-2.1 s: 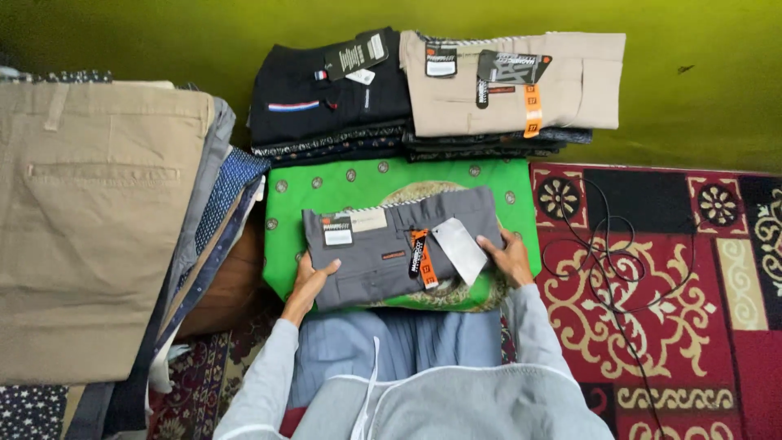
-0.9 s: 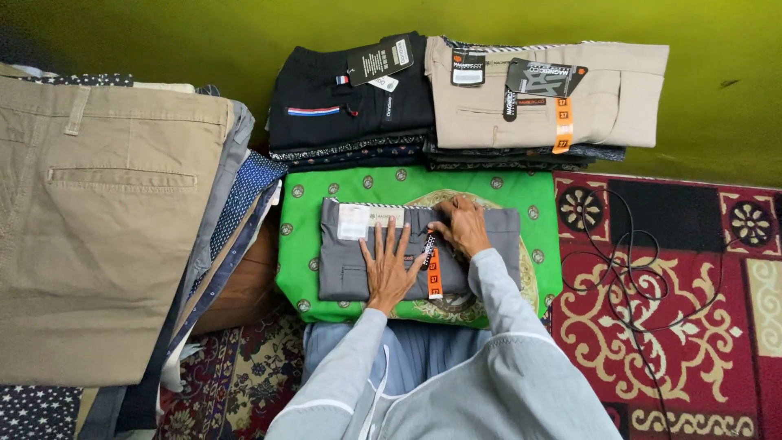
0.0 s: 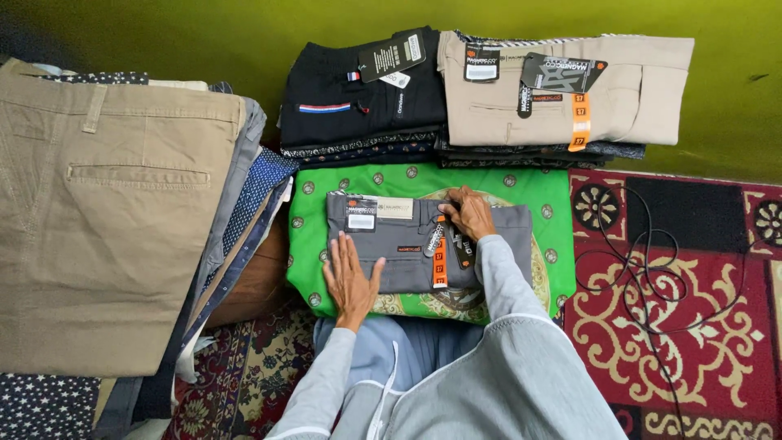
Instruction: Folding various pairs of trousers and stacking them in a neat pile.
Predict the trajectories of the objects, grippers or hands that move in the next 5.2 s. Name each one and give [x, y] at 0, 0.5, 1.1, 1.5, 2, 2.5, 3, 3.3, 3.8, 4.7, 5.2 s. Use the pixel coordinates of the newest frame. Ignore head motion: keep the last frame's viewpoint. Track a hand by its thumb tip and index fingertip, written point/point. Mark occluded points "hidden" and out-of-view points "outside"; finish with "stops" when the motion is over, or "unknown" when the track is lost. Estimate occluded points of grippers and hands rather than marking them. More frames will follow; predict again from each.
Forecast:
left hand: [383, 260]/[349, 237] [426, 239]/[422, 219] [426, 229]/[428, 208] [426, 233]/[429, 211] [435, 242]/[424, 212] [436, 241]/[424, 211] [427, 241]/[425, 217] [360, 243]/[342, 222] [351, 239]/[336, 228] [369, 226]/[371, 229] [345, 207]/[346, 210]
right hand: [444, 207]/[447, 203] [443, 207]/[449, 198] [470, 206]/[471, 204] [456, 234]/[458, 223] [481, 223]/[491, 201] [511, 222]/[525, 225] [423, 226]/[431, 205] [408, 232]/[422, 208] stops

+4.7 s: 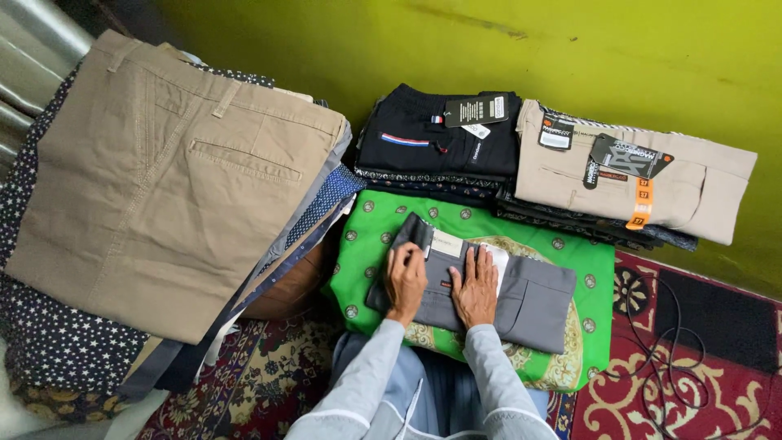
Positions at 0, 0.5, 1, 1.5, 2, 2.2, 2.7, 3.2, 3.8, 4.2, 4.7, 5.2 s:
left hand: [421, 252]/[422, 256] [397, 230]/[397, 233] [393, 239]/[396, 235] [402, 281]/[406, 255] [390, 295]/[383, 293] [386, 294]/[382, 291] [384, 301]/[380, 297] [376, 298]/[369, 286] [427, 264]/[410, 233] [427, 263]/[413, 232] [429, 266]/[415, 238] [432, 270]/[405, 235]
right hand: [450, 268]/[469, 249] [450, 267]/[469, 248] [422, 239]/[434, 218] [424, 249]/[413, 230] [417, 228]/[421, 220] [410, 226]/[419, 226] [400, 225]/[408, 220] [409, 263]/[415, 241] [442, 269]/[465, 244] [493, 283]/[512, 261] stops

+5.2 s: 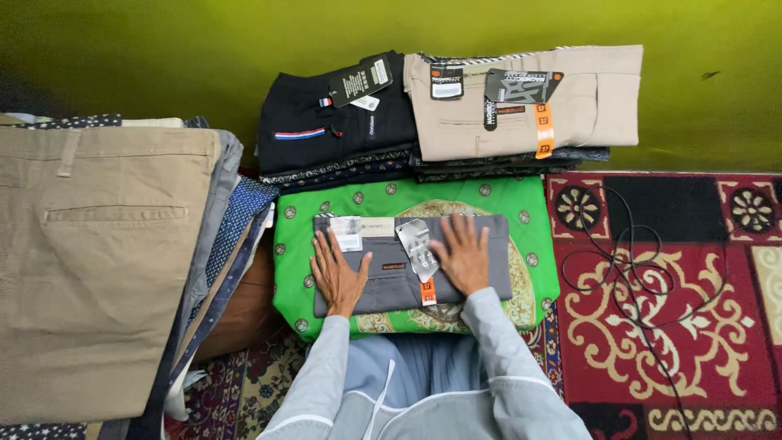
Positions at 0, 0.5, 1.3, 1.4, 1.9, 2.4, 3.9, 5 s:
folded grey trousers with tags: [412, 262] [407, 261] [411, 260] [412, 260] [406, 260] [408, 259] [346, 109] [344, 110]
left hand: [370, 256]/[331, 230] [343, 271]/[322, 247] [330, 285]/[321, 293] [330, 285]/[323, 292] [324, 288]/[316, 291] [316, 283]/[321, 274] [290, 165]/[268, 174] [361, 129]/[361, 108]
right hand: [431, 243]/[442, 217] [463, 246]/[477, 222] [494, 267]/[512, 267] [493, 268]/[510, 270] [478, 268]/[490, 258] [490, 266]/[487, 249] [435, 113]/[444, 77] [370, 110]/[373, 92]

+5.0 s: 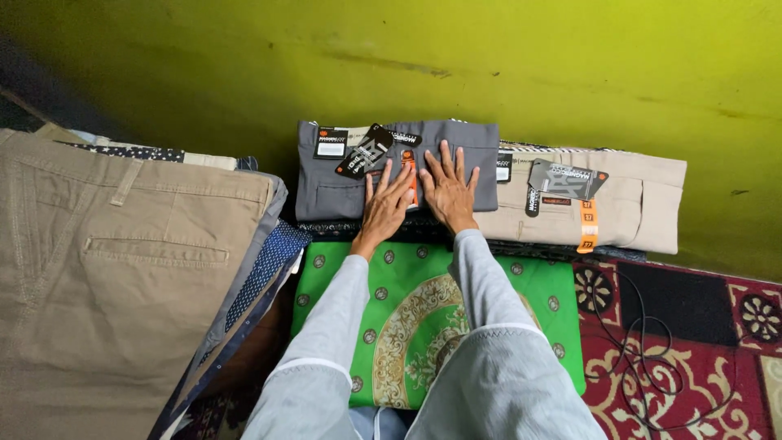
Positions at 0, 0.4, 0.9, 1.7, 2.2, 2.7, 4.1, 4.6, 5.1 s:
khaki brown shorts: [116, 287] [116, 287] [116, 287] [101, 291] [86, 292] [83, 308] [440, 341] [441, 345] [446, 352]
left hand: [412, 191]/[414, 169] [421, 205]/[415, 170] [417, 212]/[413, 172] [178, 298]/[111, 288] [218, 350]/[146, 309] outside [276, 376]/[301, 357] [409, 334]/[414, 315] [323, 277]/[326, 262]
right hand: [423, 172]/[427, 155] [423, 171]/[427, 153] [420, 179]/[427, 161] [264, 185]/[293, 171] [177, 183]/[186, 171] [146, 204]/[155, 211] [623, 428]/outside [425, 332]/[435, 311] [422, 331]/[433, 305]

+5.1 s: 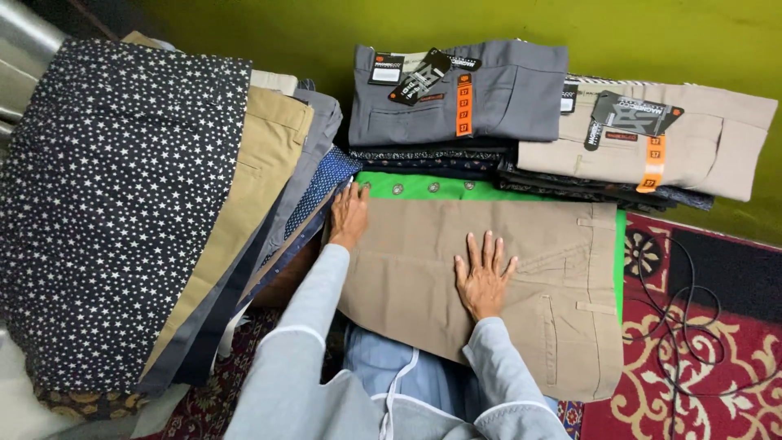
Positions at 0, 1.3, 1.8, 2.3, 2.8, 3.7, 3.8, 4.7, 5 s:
left hand: [362, 203]/[365, 189] [459, 226]/[467, 228] [409, 250]/[407, 222] [486, 256]/[501, 239] [512, 247]/[527, 241] [402, 249]/[401, 221] [387, 247]/[385, 219] [488, 259]/[493, 224] [489, 260]/[495, 224]
right hand: [456, 259]/[470, 236] [514, 261]/[540, 228] [645, 403]/[694, 377] [542, 255]/[555, 260] [537, 298]/[543, 310] [541, 301]/[544, 313] [541, 300]/[545, 313] [574, 220]/[572, 220] [581, 296]/[578, 294]

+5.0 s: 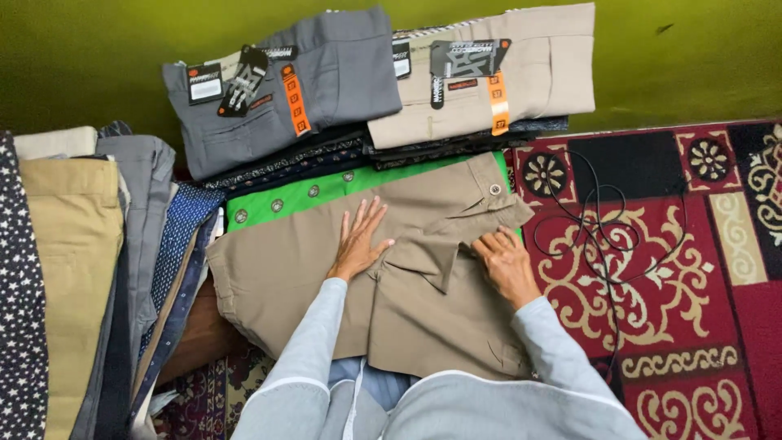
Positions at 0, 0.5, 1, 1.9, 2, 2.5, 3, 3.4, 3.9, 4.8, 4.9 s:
left hand: [392, 244]/[386, 207] [457, 237]/[457, 206] [446, 230]/[464, 219] [443, 231]/[452, 207] [440, 230]/[451, 208] [419, 251]/[419, 233] [417, 250]/[419, 232] [416, 248]/[418, 231] [393, 233]/[396, 216] [280, 273]/[285, 264] [285, 272]/[287, 262]
right hand: [481, 251]/[479, 249] [489, 242]/[486, 236] [476, 203]/[488, 191] [446, 215]/[452, 212] [446, 218]/[452, 213] [447, 211]/[456, 213] [485, 184]/[493, 185] [506, 218]/[511, 207] [443, 212]/[456, 180] [519, 318]/[535, 298] [531, 332]/[535, 322]

